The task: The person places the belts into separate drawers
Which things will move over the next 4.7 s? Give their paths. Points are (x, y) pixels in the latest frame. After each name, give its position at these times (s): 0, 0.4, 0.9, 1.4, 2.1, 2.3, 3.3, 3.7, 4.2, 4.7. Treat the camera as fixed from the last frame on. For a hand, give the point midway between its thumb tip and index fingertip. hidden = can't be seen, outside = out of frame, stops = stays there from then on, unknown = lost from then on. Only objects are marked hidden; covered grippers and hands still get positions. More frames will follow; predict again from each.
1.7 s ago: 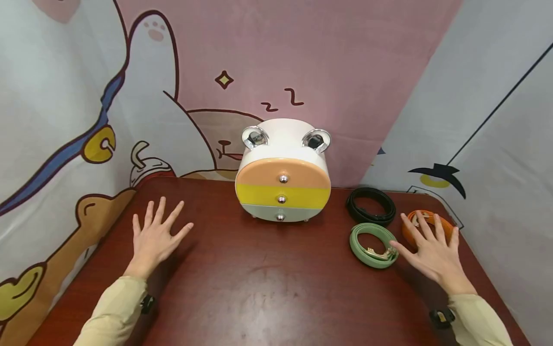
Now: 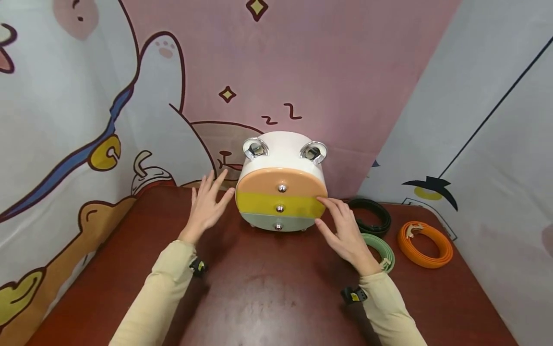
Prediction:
peach drawer with silver knob: (282, 184) (282, 184) (282, 184) (282, 184) (279, 180) (279, 182) (280, 191) (280, 194) (281, 198) (281, 200)
left hand: (235, 180) (243, 155) (259, 144) (267, 148) (266, 147) (265, 148) (264, 148) (265, 148) (266, 146) (271, 148)
right hand: (323, 210) (308, 203) (295, 192) (287, 190) (284, 187) (284, 191) (283, 203) (285, 208) (285, 217) (285, 223)

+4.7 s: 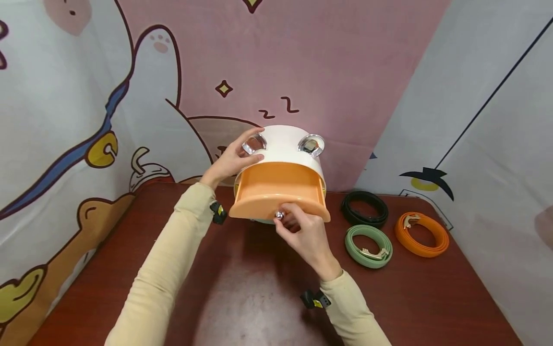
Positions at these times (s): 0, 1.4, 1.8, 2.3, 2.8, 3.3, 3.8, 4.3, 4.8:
right hand: (284, 216) (288, 225) (308, 218) (333, 205) (349, 198) (369, 192) (385, 203) (386, 223) (385, 228)

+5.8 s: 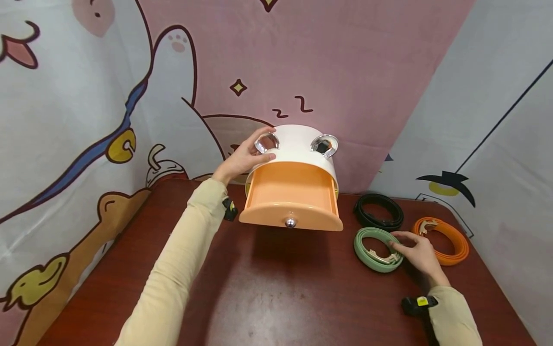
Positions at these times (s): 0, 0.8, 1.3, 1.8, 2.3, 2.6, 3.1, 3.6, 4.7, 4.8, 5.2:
coiled green belt: (378, 250) (369, 241) (370, 228) (374, 213) (377, 202) (375, 197) (367, 188) (350, 187) (313, 180) (310, 181) (306, 183)
right hand: (397, 239) (392, 230) (394, 217) (400, 202) (403, 191) (401, 185) (394, 175) (376, 172) (336, 164) (332, 165) (327, 173)

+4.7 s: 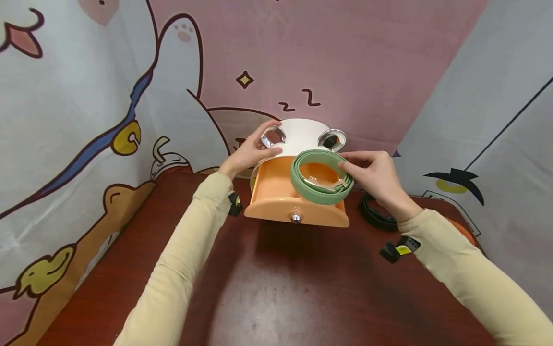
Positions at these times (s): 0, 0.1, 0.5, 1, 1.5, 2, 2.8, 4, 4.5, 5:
coiled green belt: (322, 177) (319, 178) (314, 180) (308, 180) (305, 182) stops
right hand: (344, 160) (341, 161) (335, 169) (333, 170) (328, 173) (337, 176) (336, 192) (302, 223) (302, 222) (299, 214)

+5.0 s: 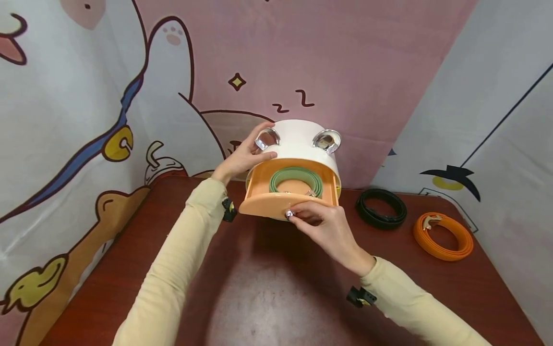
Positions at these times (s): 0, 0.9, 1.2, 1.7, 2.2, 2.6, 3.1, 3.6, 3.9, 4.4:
peach drawer with silver knob: (289, 201) (289, 187) (289, 182) (291, 175) stops
right hand: (295, 217) (297, 200) (298, 194) (299, 186) (300, 181) (301, 178) (300, 178) (305, 184) (305, 189) (300, 200)

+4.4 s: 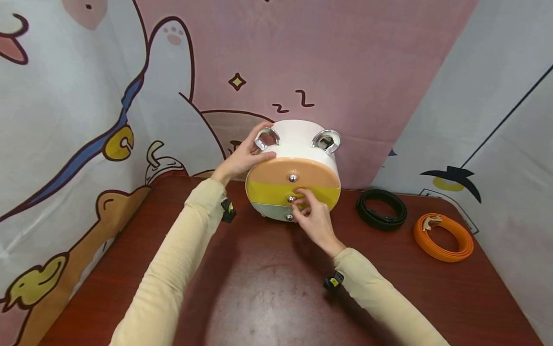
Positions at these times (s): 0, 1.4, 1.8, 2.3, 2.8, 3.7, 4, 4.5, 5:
yellow drawer with silver knob: (290, 196) (291, 197) (291, 197) (292, 200) (292, 201) (292, 203) (292, 204) (292, 208) (292, 212)
right hand: (299, 200) (294, 200) (292, 198) (294, 206) (294, 209) (294, 213) (294, 216) (294, 223) (292, 232)

